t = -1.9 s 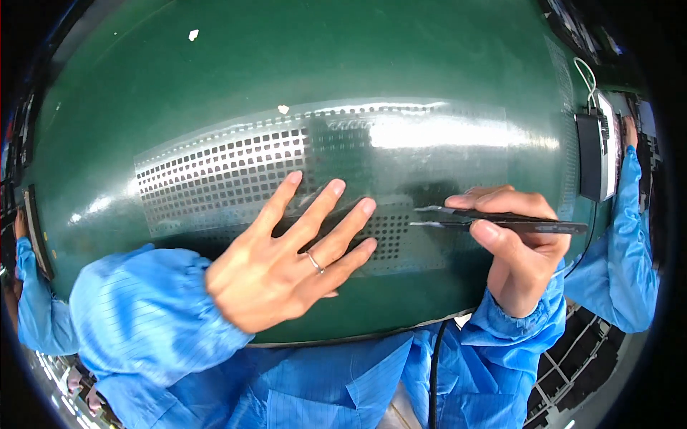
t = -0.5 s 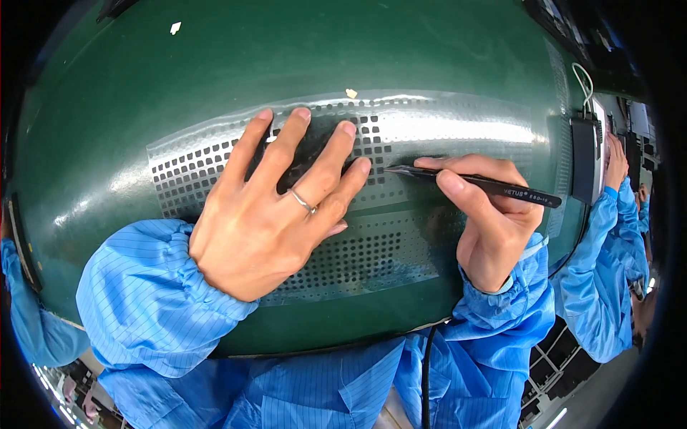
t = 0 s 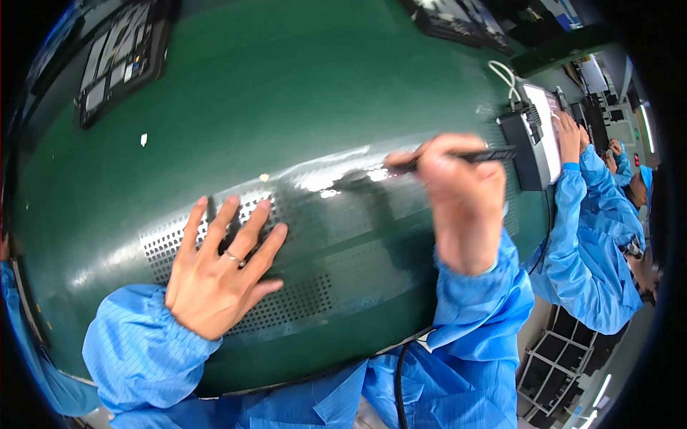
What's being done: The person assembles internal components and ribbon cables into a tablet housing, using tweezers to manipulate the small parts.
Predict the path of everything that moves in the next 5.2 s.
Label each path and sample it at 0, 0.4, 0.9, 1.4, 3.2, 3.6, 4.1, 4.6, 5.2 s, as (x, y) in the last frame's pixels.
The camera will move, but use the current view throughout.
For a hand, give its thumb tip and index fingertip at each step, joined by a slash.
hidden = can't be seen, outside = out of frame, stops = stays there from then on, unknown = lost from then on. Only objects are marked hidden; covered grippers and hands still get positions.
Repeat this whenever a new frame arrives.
black tweezers: (435, 163) (503, 41) (464, 16) (540, 49) (541, 262) (548, 247) (596, 169) (535, 109) (468, 206)
tablet housing on black foam tray: (442, 19) (442, 19) outside (510, 32) (523, 284) (552, 256) (555, 173) (487, 133) (454, 166)
left hand: (263, 282)/(279, 229) (350, 89)/(358, 41) (372, 30)/outside (316, 81)/outside (416, 258)/(451, 233) (435, 244)/(470, 230) (458, 171)/(497, 100) (434, 146)/(464, 116) (416, 191)/(435, 171)
right hand: (438, 158)/(428, 145) (491, 29)/(492, 27) (451, 3)/(449, 1) (562, 64)/(545, 40) (526, 267)/(541, 254) (542, 252)/(551, 232) (590, 162)/(604, 150) (550, 117)/(543, 103) (452, 214)/(449, 206)

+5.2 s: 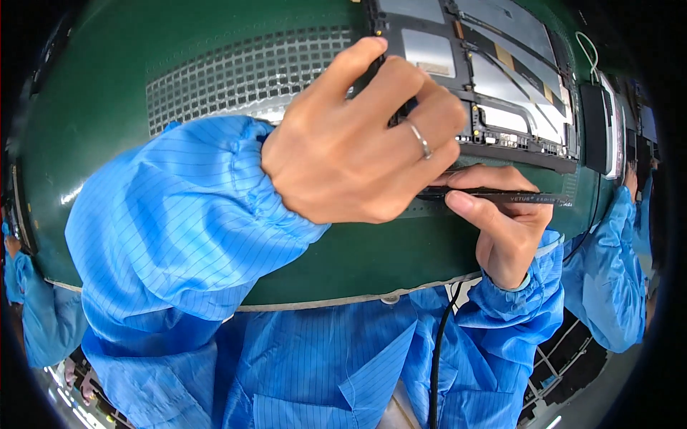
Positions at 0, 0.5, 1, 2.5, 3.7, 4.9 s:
black tweezers: (494, 196) (488, 195) (608, 215) (636, 171) (461, 97) (452, 97)
tablet housing on black foam tray: (474, 80) (471, 88) (464, 84) hidden outside hidden
left hand: (397, 139)/(438, 106) (397, 139)/(435, 107) (375, 139)/(461, 62) unknown
right hand: (458, 202)/(456, 184) (455, 201)/(453, 188) (627, 226)/(624, 193) (628, 181)/(629, 150) (437, 97)/(437, 78) (425, 95)/(423, 85)

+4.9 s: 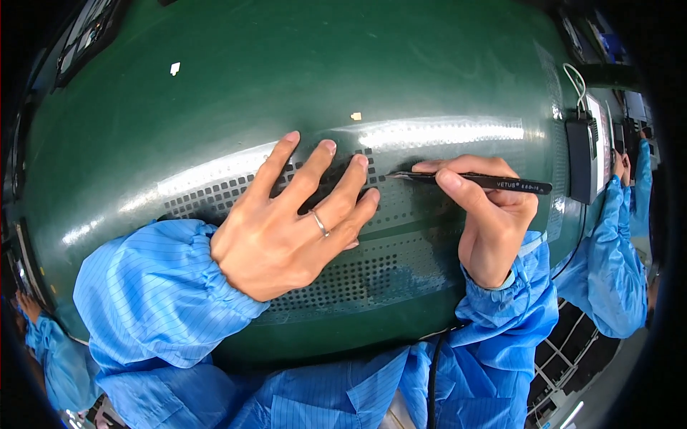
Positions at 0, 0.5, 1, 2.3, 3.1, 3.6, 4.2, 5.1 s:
black tweezers: (472, 180) outside hidden hidden hidden hidden hidden (622, 127)
left hand: (323, 241)/(367, 198) (227, 106)/(224, 19) unknown
right hand: (449, 178)/(447, 167) outside unknown

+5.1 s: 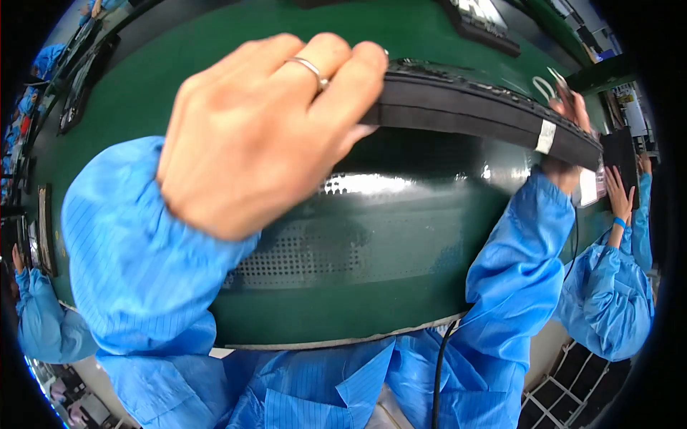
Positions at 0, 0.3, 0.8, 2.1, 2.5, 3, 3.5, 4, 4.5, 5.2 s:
black tweezers: (566, 94) (544, 116) (462, 184) (576, 101) (578, 99) (579, 100) (579, 97) (630, 153) (568, 177) (559, 162)
tablet housing on black foam tray: (462, 107) (421, 98) (421, 105) (446, 109) (446, 107) (451, 103) (456, 99) (461, 95) (461, 43) (457, 9)
left hand: (318, 121)/(362, 53) (346, 174)/(385, 121) (363, 154)/(385, 124) (329, 161)/(368, 54) (323, 155)/(358, 51) unknown
right hand: (582, 120)/(572, 93) (625, 120)/(607, 90) (433, 199)/(429, 185) (578, 99)/(564, 79) (579, 99)/(565, 79) (582, 98)/(563, 78) (580, 101)/(565, 79) (628, 161)/(632, 136) (543, 166)/(556, 156) (543, 160)/(545, 146)

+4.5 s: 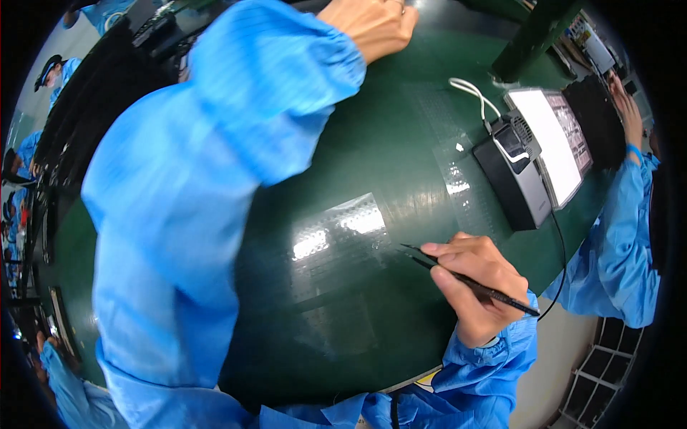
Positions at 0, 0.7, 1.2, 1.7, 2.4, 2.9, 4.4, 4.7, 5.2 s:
black tweezers: (470, 281) (454, 267) (299, 288) (307, 286) (285, 275) (171, 110) (549, 30) outside outside
tablet housing on black foam tray: (265, 148) (201, 81) stops
tablet housing on black foam tray: (186, 92) (186, 92) hidden hidden hidden (155, 116) (364, 218) (264, 78) (267, 302)
left hand: (391, 19)/(389, 10) (192, 254)/(224, 191) (255, 337)/(264, 300) (261, 339)/(269, 299) (257, 343)/(260, 303) (140, 172)/(121, 150) (155, 359)/(95, 303) (99, 68)/(84, 39) (173, 328)/(128, 311)
right hand: (433, 275)/(447, 264) (433, 267)/(434, 252) (286, 292)/(282, 280) (297, 286)/(296, 278) (284, 273)/(281, 265) (161, 115)/(164, 109) (601, 107)/(587, 48) (564, 26)/outside unknown

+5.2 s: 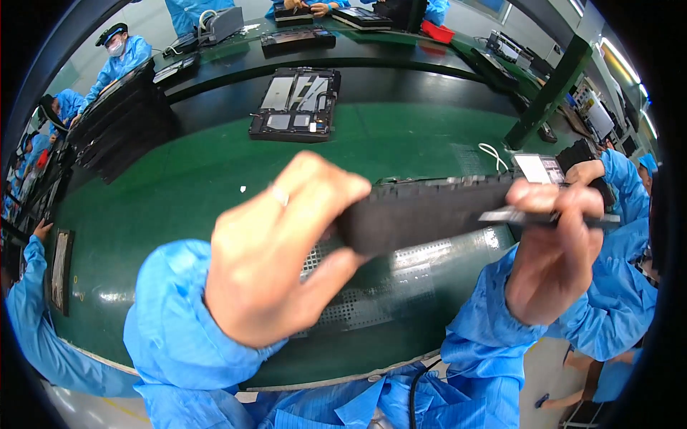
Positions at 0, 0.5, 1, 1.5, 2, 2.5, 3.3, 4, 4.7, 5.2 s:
black tweezers: (547, 218) (532, 284) (531, 277) (540, 254) (548, 244) (551, 232) (553, 222) (563, 160) (530, 207) (481, 237)
tablet housing on black foam tray: (429, 212) (434, 256) (448, 251) (469, 231) (485, 223) (493, 214) (506, 198) (505, 168) (453, 189) (447, 201)
left hand: (341, 239)/(361, 190) (364, 319)/(395, 282) (389, 306)/(420, 269) (416, 286)/(445, 248) unknown
right hand: (581, 219)/(566, 199) (518, 291)/(526, 274) (521, 283)/(525, 266) (532, 259)/(534, 240) (543, 248)/(544, 233) (547, 236)/(546, 221) (540, 226)/(550, 206) (570, 166)/(567, 156) (529, 210)/(522, 200) (472, 241)/(470, 237)

